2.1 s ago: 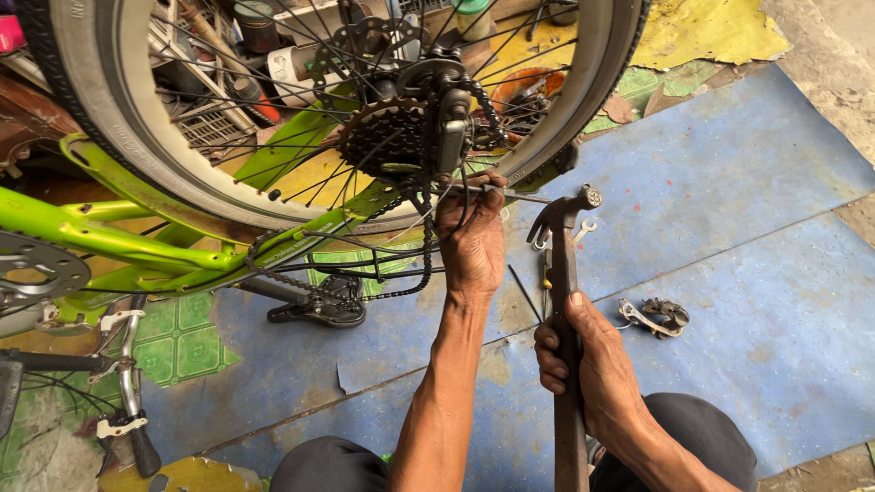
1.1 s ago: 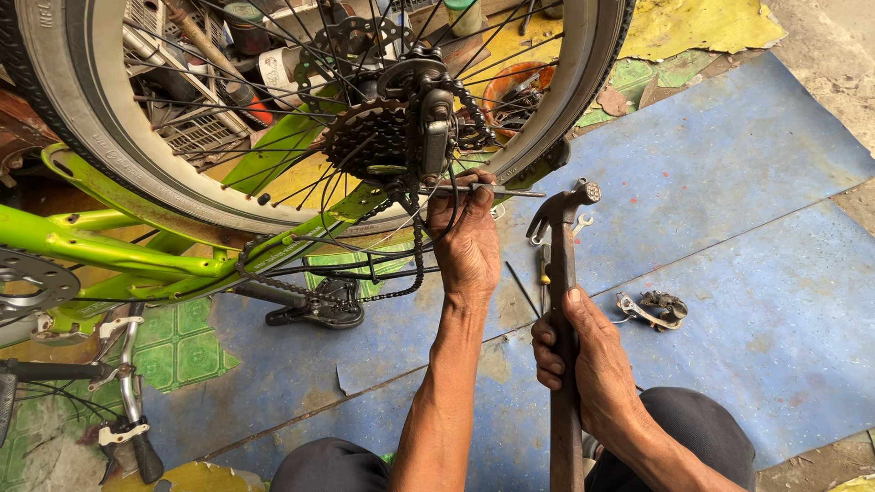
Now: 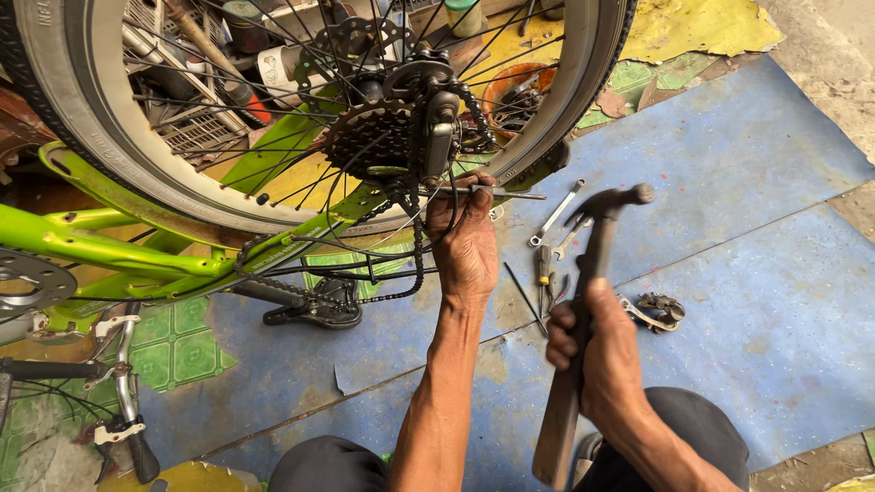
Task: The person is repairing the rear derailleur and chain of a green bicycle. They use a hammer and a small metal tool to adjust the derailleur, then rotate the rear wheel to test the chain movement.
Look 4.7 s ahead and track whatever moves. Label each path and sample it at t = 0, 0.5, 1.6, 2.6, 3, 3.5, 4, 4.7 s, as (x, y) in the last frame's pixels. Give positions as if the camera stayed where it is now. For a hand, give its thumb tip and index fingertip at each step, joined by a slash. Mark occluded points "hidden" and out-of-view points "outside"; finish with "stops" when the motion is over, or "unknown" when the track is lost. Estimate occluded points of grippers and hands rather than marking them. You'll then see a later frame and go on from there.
claw hammer with wooden handle: (581, 317) (565, 312) (561, 309) (564, 313) (563, 318) (578, 311) (584, 313) (574, 297)
thin metal punch tool: (492, 191) (492, 193) (491, 191) (491, 191) (492, 191) (491, 190) (476, 187) (532, 302)
left hand: (482, 196)/(472, 184) (486, 201)/(472, 189) (484, 197)/(476, 186) (482, 199)/(476, 189) (483, 196)/(478, 185) (482, 196)/(478, 184) (502, 201)/(493, 188) (542, 301)/(529, 288)
right hand: (601, 278)/(576, 278) (574, 288)/(551, 301) (566, 282)/(550, 303) (579, 283)/(557, 314) (582, 284)/(557, 313) (599, 278)/(577, 303) (603, 275)/(567, 259) (576, 312)/(558, 286)

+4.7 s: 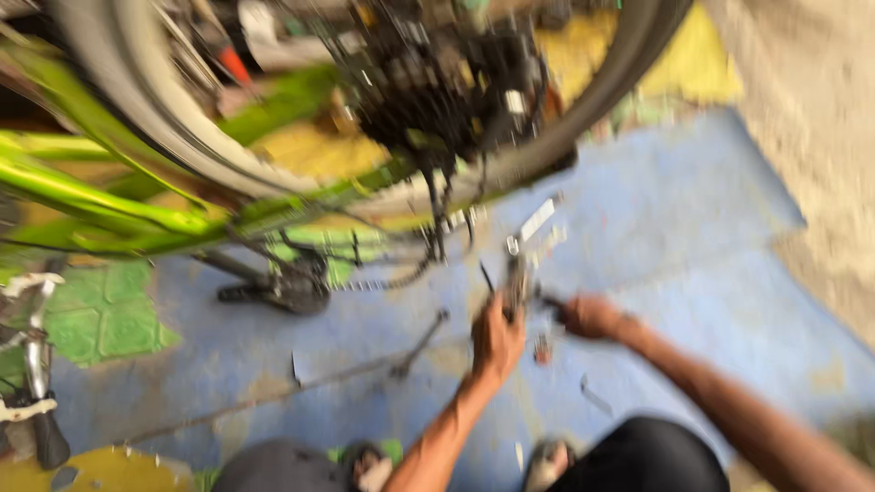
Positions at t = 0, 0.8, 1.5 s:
claw hammer with wooden handle: (550, 303) (602, 263) (503, 303)
thin metal punch tool: (511, 303) (482, 352) (482, 352)
rear wheel of green bicycle: (403, 61) (403, 61) (387, 68)
left hand: (524, 303)/(512, 289) (173, 77)/outside outside
right hand: (550, 318)/(535, 291) (597, 289)/(597, 262) (511, 290)/(491, 261)

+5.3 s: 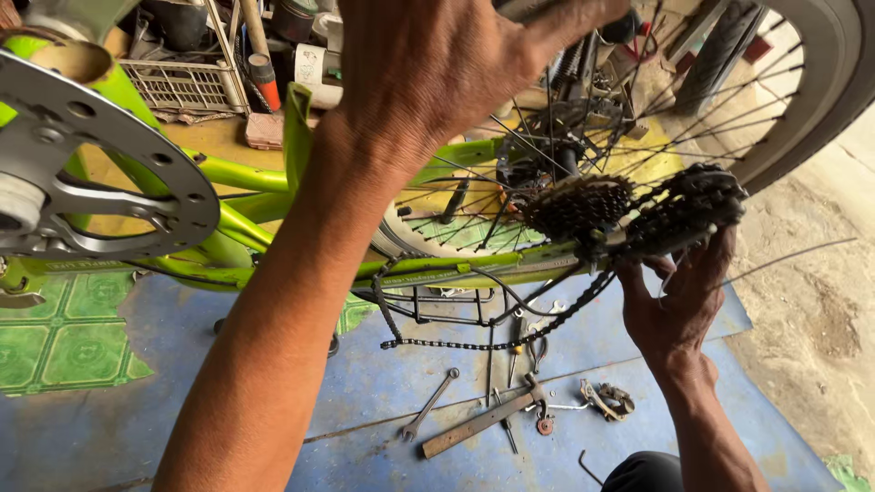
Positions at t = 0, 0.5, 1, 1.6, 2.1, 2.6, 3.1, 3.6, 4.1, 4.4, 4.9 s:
rear wheel of green bicycle: hidden (576, 156) (588, 152) (581, 155) (579, 153) (554, 154) (567, 155) (562, 151) (563, 157) stops
right hand: (618, 257)/(723, 209) (600, 265)/(624, 242) (565, 270)/(571, 284) (566, 266)/(576, 278) (587, 285)/(597, 264) (782, 138)/(761, 131) (804, 111)/(783, 101) (795, 71)/(803, 44) (802, 81)/(806, 48) (785, 104)/(794, 78) (808, 107)/(807, 79)

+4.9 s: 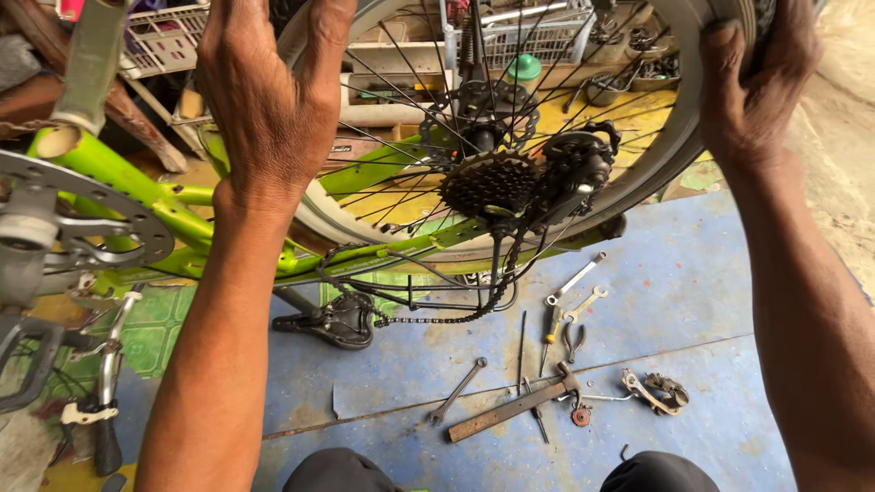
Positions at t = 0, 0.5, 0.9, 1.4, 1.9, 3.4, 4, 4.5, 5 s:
rear wheel of green bicycle: (489, 139) (490, 145) (506, 164) (498, 142) (486, 143) stops
left hand: outside (319, 30)/(277, 6) outside outside (266, 20)/(213, 3) outside outside outside outside
right hand: (723, 41)/(736, 7) (727, 47)/(754, 17) (710, 82)/(724, 49) outside outside outside outside outside outside

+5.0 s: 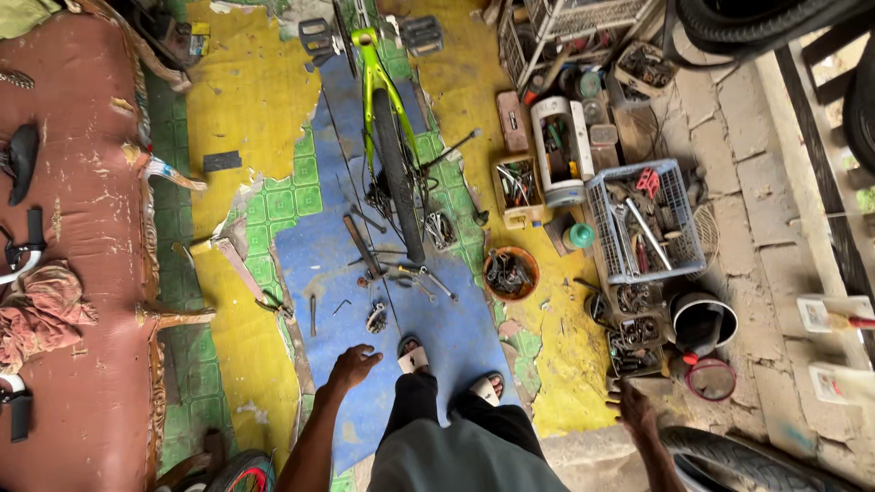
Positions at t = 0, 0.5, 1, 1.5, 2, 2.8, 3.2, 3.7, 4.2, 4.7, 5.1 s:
rear wheel of green bicycle: (399, 178) (399, 178) (399, 178) (402, 184) (409, 200) (402, 201) (404, 199) (407, 203) stops
left hand: (397, 344)/(382, 336) (390, 340)/(376, 336) (430, 267)/(402, 246) (421, 252)/(406, 240) (423, 252)/(413, 241) (417, 248)/(406, 240) (412, 246)/(402, 240) (414, 248)/(402, 241) (415, 247)/(404, 239) (402, 245)/(401, 232) (431, 260)/(415, 238)
right hand: (619, 352)/(599, 359) (556, 321)/(554, 330) (480, 262)/(475, 252) (434, 178)/(430, 169) (434, 174)/(429, 168) (433, 177)/(428, 170) (434, 178)/(428, 169) (433, 177)/(428, 170) (434, 177)/(428, 169) (437, 172)/(431, 167) (441, 169)/(435, 163)

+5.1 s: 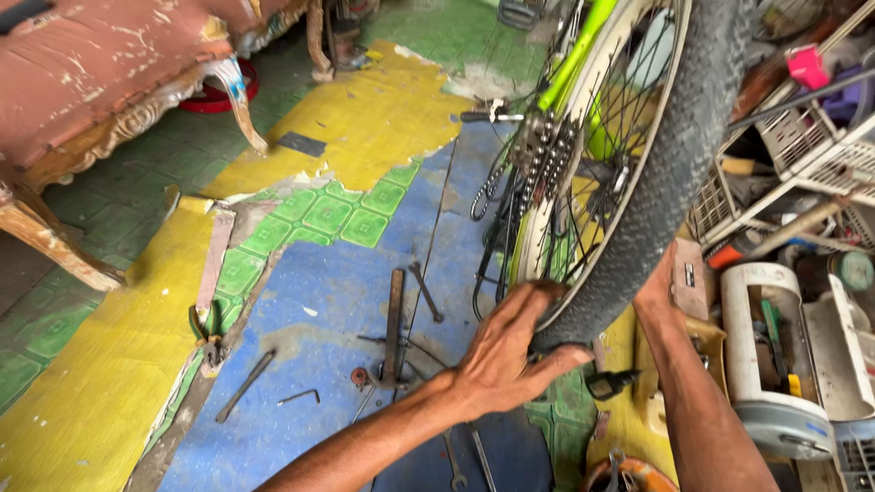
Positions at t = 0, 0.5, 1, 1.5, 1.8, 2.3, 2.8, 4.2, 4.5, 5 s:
left hand: (585, 357)/(560, 291) (473, 232)/(481, 239) (479, 207)/(501, 208) (507, 210)/(535, 219) (512, 198)/(543, 212) (499, 211)/(536, 219) (505, 208)/(545, 221) (509, 194)/(555, 205) (509, 194)/(558, 205) (510, 225)/(501, 222)
right hand: (639, 217)/(634, 202) (636, 207)/(638, 193) (626, 208)/(627, 210) (625, 208)/(632, 210) (625, 209)/(630, 210) (625, 209)/(626, 211) (627, 208)/(625, 212) (616, 236)/(605, 244) (615, 232)/(605, 242) (613, 225)/(603, 238)

